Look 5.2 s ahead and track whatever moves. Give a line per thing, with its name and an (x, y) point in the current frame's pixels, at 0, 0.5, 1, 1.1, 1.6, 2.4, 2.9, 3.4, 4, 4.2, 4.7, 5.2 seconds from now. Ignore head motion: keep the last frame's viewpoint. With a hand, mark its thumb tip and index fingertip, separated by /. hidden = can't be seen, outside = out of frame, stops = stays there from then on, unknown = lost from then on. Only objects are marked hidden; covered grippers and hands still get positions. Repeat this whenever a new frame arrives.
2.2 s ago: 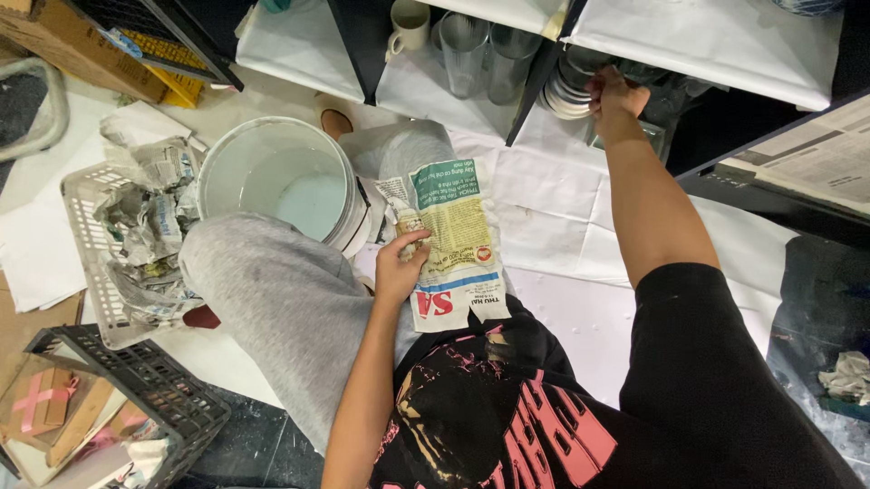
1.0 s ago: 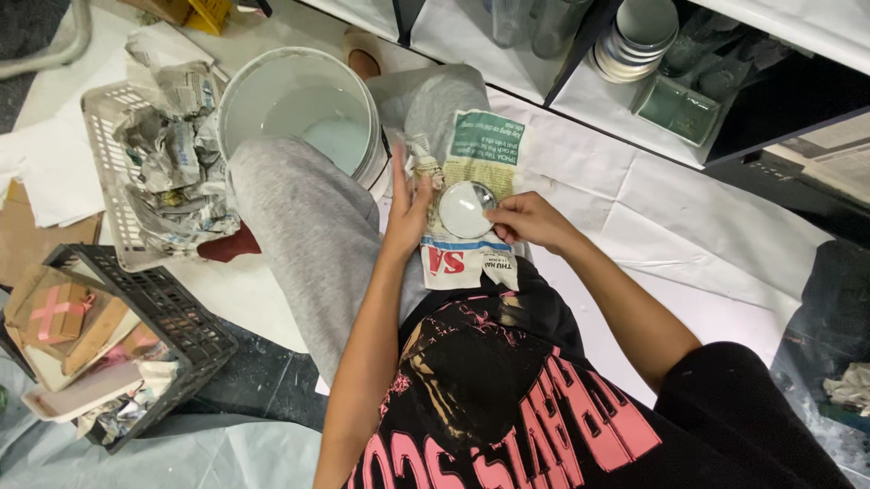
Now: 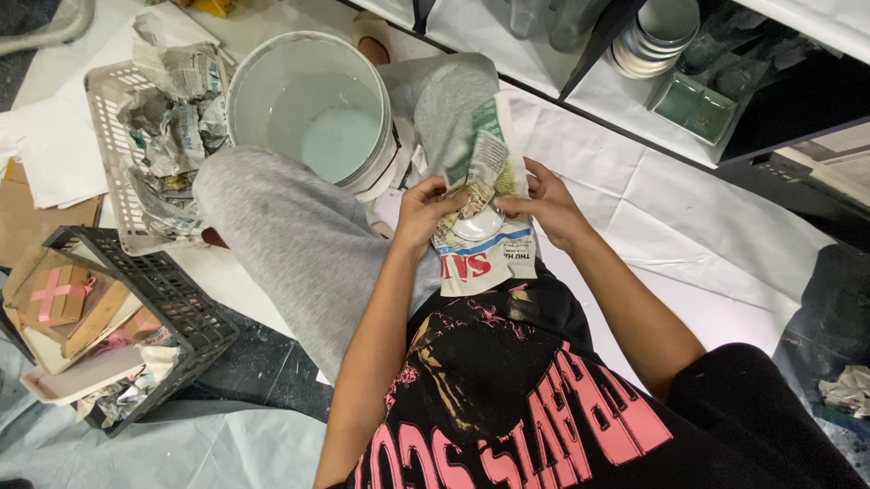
newspaper sheet with green and yellow panels and red letters: (483, 211) (484, 236) (480, 230) (481, 230) (489, 234) (469, 216) (472, 207) (455, 213) (447, 214) (436, 201) (459, 202) (466, 200)
left hand: (463, 201)/(461, 186) (455, 208)/(463, 199) (464, 203)/(467, 190) (464, 203)/(466, 188) (465, 215)/(465, 191) (454, 199)/(463, 174) (459, 199)/(464, 166) (449, 186)/(455, 169) (456, 184)/(454, 168) (437, 173)/(439, 165) (460, 190)/(455, 183) (470, 207)/(466, 180)
right hand: (501, 204)/(515, 162) (496, 190)/(480, 178) (496, 216)/(475, 206) (489, 213)/(473, 205) (486, 213)/(485, 177) (517, 191)/(492, 181) (466, 190)/(465, 158) (464, 195)/(462, 149) (447, 283)/(462, 160) (447, 266)/(443, 188) (468, 213)/(464, 200) (482, 199)/(482, 189)

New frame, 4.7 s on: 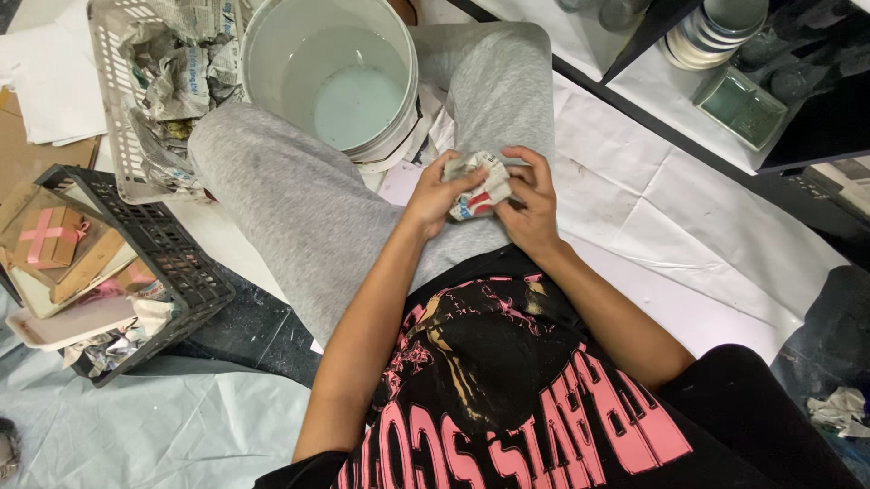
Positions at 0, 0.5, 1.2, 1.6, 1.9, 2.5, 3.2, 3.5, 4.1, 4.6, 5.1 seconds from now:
newspaper sheet with green and yellow panels and red letters: (477, 185) (484, 183) (468, 175) (428, 150) (408, 155) (410, 122) (401, 39) outside outside outside outside
left hand: (479, 172)/(474, 163) (489, 192)/(486, 162) (459, 167)/(473, 157) (375, 123)/(403, 135) (355, 128)/(389, 159) (369, 93)/(378, 114) (378, 28)/(368, 19) outside outside outside (230, 145)/(231, 157)
right hand: (485, 197)/(484, 183) (501, 184)/(503, 173) (479, 197)/(470, 173) (432, 156)/(427, 146) (399, 120)/(413, 139) (411, 77)/(403, 106) outside/(407, 14) outside outside outside (287, 79)/(286, 91)

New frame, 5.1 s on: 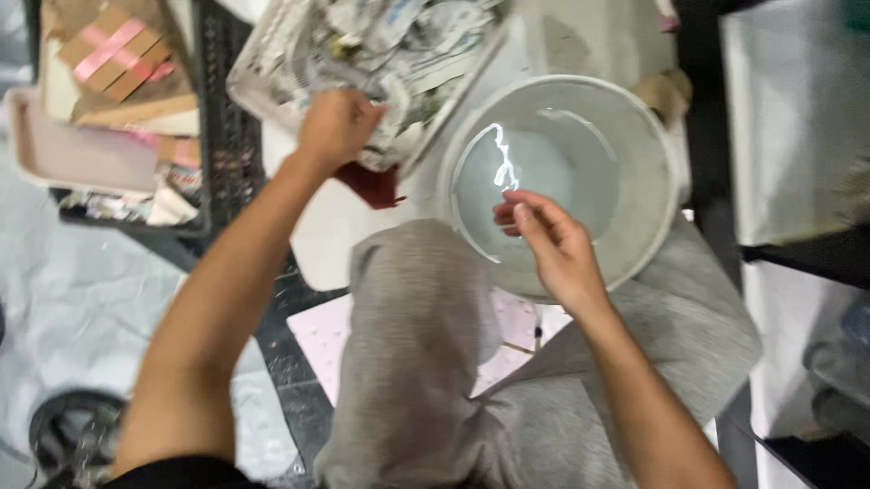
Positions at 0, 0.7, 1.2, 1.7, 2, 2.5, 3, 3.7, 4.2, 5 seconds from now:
crumpled newspaper with a yellow patch: hidden (415, 106) (339, 76) (322, 76) (346, 26) hidden hidden hidden hidden hidden
long newspaper piece with red and blue lettering: hidden hidden hidden hidden hidden (326, 67) (322, 78) (293, 129) (339, 97) (341, 265)
crumpled newspaper with blue lettering and a dark photo: hidden hidden hidden hidden hidden (366, 98) (396, 141) (438, 207) (557, 277) (611, 486)
left hand: (384, 111)/(372, 119) (401, 135)/(399, 126) (331, 81)/(332, 89) (281, 84)/(301, 82) (334, 66)/(345, 48) (365, 111)/(343, 88) (351, 160)/(356, 137) (295, 159)/(312, 145) (362, 129)/(315, 113) (576, 454)/(591, 431)
right hand: (523, 210)/(506, 197) (477, 197)/(466, 185) (480, 196)/(470, 188) (481, 202)/(471, 195) (480, 204)/(469, 195) (486, 191)/(476, 181) (477, 190)/(471, 176) (456, 242)/(478, 240) (572, 336)/(595, 341) (639, 487)/(662, 463)

